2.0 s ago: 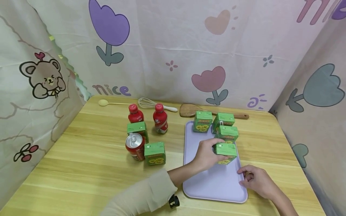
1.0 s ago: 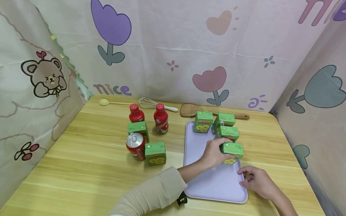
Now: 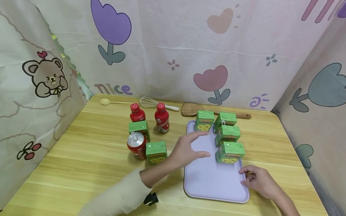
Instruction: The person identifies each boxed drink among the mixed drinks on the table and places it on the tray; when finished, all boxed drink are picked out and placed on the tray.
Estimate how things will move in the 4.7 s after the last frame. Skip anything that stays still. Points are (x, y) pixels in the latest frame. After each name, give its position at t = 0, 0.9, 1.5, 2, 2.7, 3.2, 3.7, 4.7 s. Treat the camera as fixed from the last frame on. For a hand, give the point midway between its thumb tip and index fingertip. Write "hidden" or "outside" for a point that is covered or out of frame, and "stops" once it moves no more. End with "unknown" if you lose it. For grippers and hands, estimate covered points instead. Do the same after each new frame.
green drink carton: (157, 152) (158, 153) (160, 154) (160, 154) (164, 152) (171, 147) (183, 142) (202, 133)
left hand: (207, 144) (158, 150) (161, 150) (160, 151) (164, 147) (171, 142) (184, 137) (204, 128)

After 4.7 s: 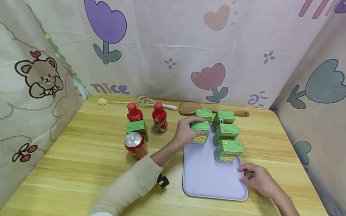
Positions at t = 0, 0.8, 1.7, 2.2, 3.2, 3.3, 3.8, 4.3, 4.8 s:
green drink carton with loose straw: (137, 128) (137, 128) (137, 128) (137, 128) (137, 128) (137, 128) (135, 129) (130, 130) (130, 129)
left hand: (203, 126) (207, 129) (202, 129) (167, 126) (122, 127) (123, 127) (122, 128) (119, 130) (122, 129)

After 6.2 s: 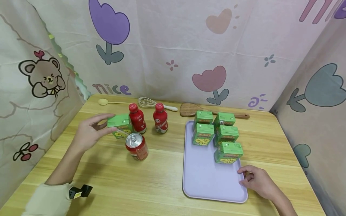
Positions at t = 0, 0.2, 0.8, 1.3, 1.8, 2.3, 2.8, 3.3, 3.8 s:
green drink carton with loose straw: (121, 125) (118, 123) (126, 118) (148, 120) (176, 129) (193, 143) (201, 147) (205, 151) (206, 150)
left hand: (110, 122) (107, 119) (112, 114) (136, 115) (167, 124) (187, 137) (196, 143) (200, 146) (202, 146)

